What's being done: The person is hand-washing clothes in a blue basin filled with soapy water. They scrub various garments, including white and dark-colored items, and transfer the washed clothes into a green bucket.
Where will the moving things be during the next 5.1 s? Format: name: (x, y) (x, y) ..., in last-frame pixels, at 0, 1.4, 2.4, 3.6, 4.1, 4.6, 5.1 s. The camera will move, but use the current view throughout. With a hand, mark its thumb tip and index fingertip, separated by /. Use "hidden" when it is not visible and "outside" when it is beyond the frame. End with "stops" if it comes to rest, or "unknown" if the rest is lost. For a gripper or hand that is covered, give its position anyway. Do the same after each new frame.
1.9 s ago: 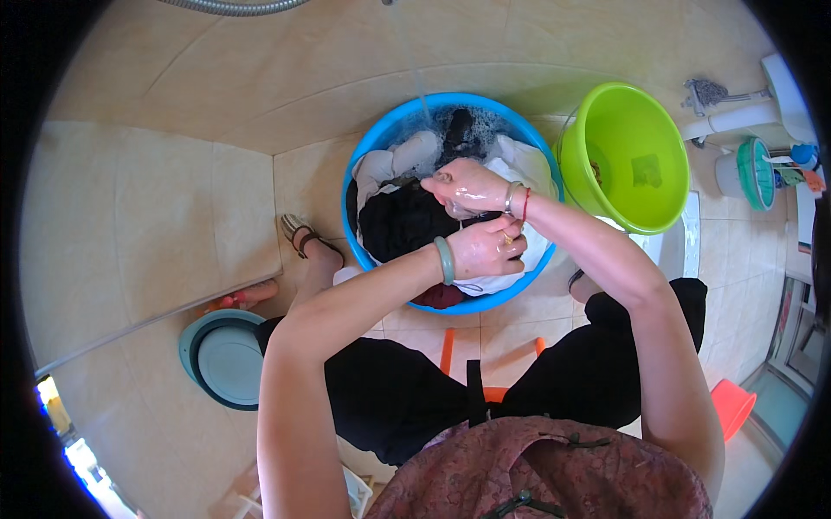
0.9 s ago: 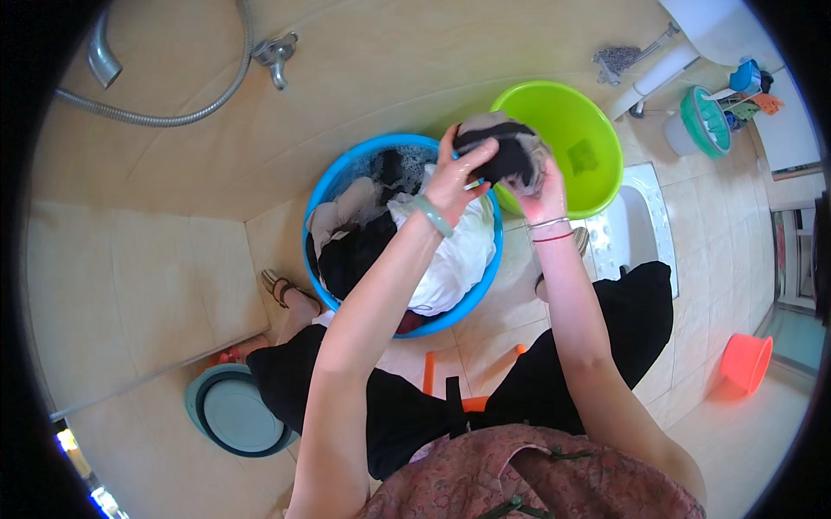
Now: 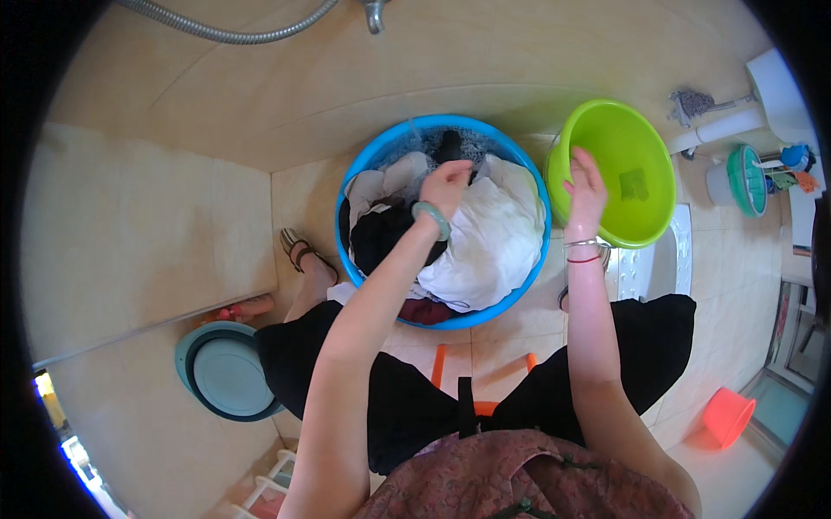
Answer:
black garment with white trim: (449, 148) (459, 139) (437, 174) (435, 210) (437, 208) (474, 203) (482, 200)
left hand: (467, 174)/(468, 165) (460, 188)/(419, 139) (424, 187)/(418, 176) (426, 173)/(442, 171) (420, 194)/(430, 192) (460, 198)/(446, 189) (464, 192)/(445, 182)
right hand: (570, 163)/(569, 151) (500, 93)/(479, 96) (439, 176)/(444, 141) (398, 235)/(403, 215) (422, 190)/(429, 191) (452, 95)/(453, 62) (423, 21)/outside

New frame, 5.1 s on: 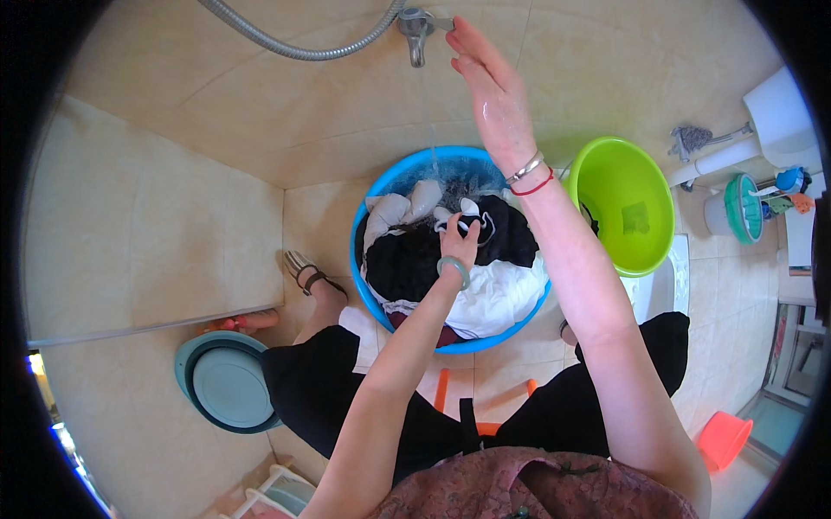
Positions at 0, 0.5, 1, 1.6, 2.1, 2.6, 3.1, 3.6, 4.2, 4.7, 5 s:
black garment with white trim: (493, 231) (479, 211) (479, 211) (468, 218) (463, 197) (473, 213) (466, 223) (479, 217) (465, 221) (458, 202) (468, 200)
left hand: (477, 222)/(459, 212) (359, 86)/(386, 50) (418, 146)/(414, 131) (453, 225)/(439, 211) (460, 213)/(463, 205) (439, 174)/(472, 173) (463, 194)/(478, 203) (443, 209)/(454, 210) (456, 221)/(448, 207) (439, 187)/(450, 189) (443, 179)/(460, 171)
right hand: (463, 60)/(459, 24) (452, 71)/(445, 36) (480, 176)/(491, 134) (464, 221)/(464, 208) (472, 202)/(469, 192) (476, 241)/(480, 213) (446, 230)/(463, 215) (499, 190)/(507, 184) (470, 212)/(470, 201) (457, 205)/(463, 200) (425, 255)/(434, 242)

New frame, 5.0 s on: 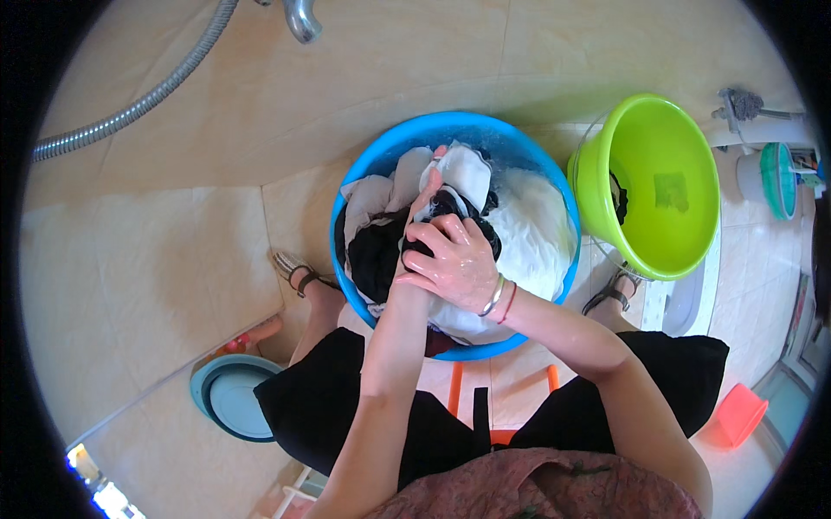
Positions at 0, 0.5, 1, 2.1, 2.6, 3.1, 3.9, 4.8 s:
black garment with white trim: (457, 208) (445, 240) (467, 183) (467, 175) (472, 251) (498, 244) (478, 272) (492, 287)
left hand: (425, 167)/(447, 148) (425, 193)/(440, 196) (450, 198)/(447, 184) (437, 192)/(435, 187) (437, 204)/(458, 196) (464, 221)/(480, 207) (486, 251)/(471, 241) (506, 284)/(499, 280)
right hand: (410, 277)/(419, 261) (438, 209)/(447, 214) (482, 184)/(486, 172) (473, 179)/(473, 161) (478, 271)/(493, 258) (525, 194)/(511, 184) (501, 236)/(502, 222) (482, 229)/(459, 224)

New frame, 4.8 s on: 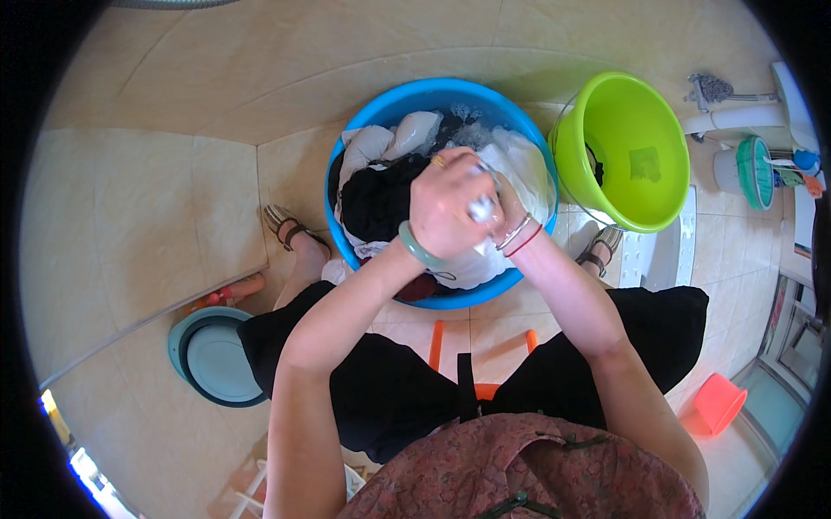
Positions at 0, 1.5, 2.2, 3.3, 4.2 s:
black garment with white trim: (482, 202) (593, 154) stops
large white garment: (513, 182) (513, 182) (489, 231) (508, 279) (500, 278)
left hand: (494, 201)/(489, 192) (499, 223)/(479, 186) (440, 175)/(465, 135) (444, 298)/(429, 281) (399, 274)/(411, 224)
right hand: (472, 163)/(451, 159) (546, 158)/(542, 146) (503, 175)/(501, 158) (499, 223)/(502, 188) (586, 135)/(573, 131)

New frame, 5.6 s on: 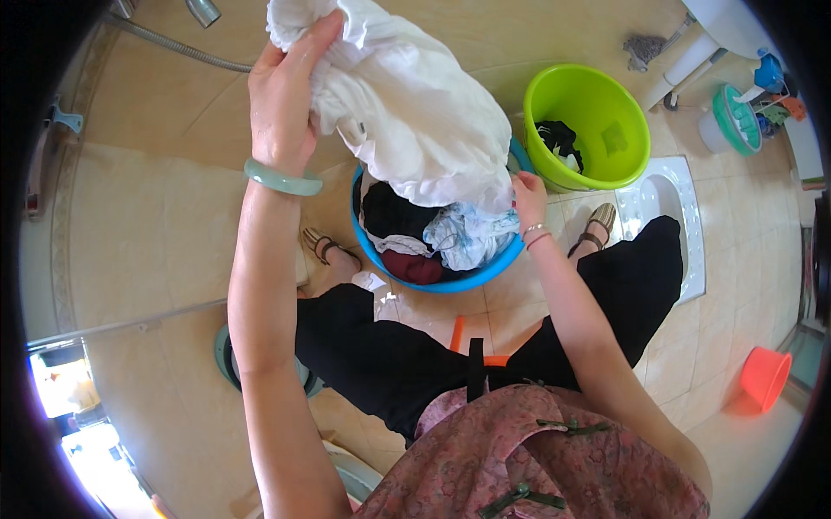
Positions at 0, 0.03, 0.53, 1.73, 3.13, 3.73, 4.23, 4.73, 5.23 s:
large white garment: (413, 106) (412, 106) (407, 93) (462, 188) (458, 223) (457, 212) (427, 191) (442, 206) (457, 203)
left hand: (320, 27)/(319, 23) (310, 29)/(310, 26) (293, 32)/(304, 33) (452, 215)/(444, 181) (448, 178)/(452, 156) (427, 157)/(443, 171) (444, 179)/(458, 169) (447, 196)/(454, 190) (445, 181)/(446, 173)
right hand: (509, 177)/(518, 172) (505, 177)/(517, 169) (501, 126)/(505, 125) (507, 162)/(499, 161) (456, 173)/(464, 164) (455, 154)/(461, 142) (432, 194)/(419, 176) (419, 200)/(426, 191) (463, 149)/(471, 137)

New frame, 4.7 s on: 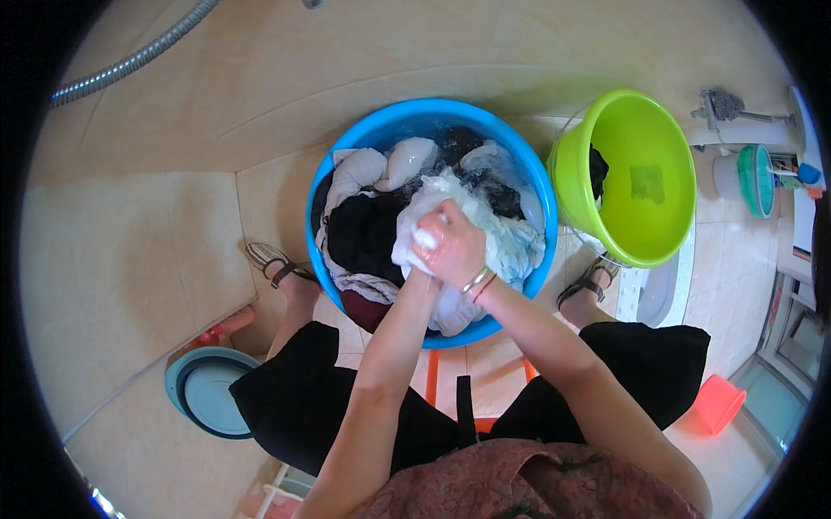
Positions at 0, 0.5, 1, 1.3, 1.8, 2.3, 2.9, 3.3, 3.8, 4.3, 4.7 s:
large white garment: (439, 240) (456, 232) (458, 247) (460, 241) (442, 238) (438, 246) (462, 228) (458, 247) (447, 231) (443, 231) (466, 244)
left hand: (441, 217)/(451, 209) (444, 201)/(444, 185) (447, 188)/(439, 184) (447, 186)/(438, 179) (424, 191)/(460, 185) (430, 219)/(454, 212) (435, 194)/(445, 180) (447, 188)/(448, 181) (419, 181)/(457, 176) (415, 202)/(438, 191) (462, 205)/(471, 206)
right hand: (413, 241)/(424, 227) (475, 162)/(487, 145) (463, 178)/(469, 163) (466, 169)/(469, 166) (441, 290)/(435, 278) (427, 252)/(433, 246) (472, 175)/(482, 145) (463, 180)/(467, 165) (452, 252)/(443, 242) (411, 262)/(419, 254) (491, 194)/(487, 186)

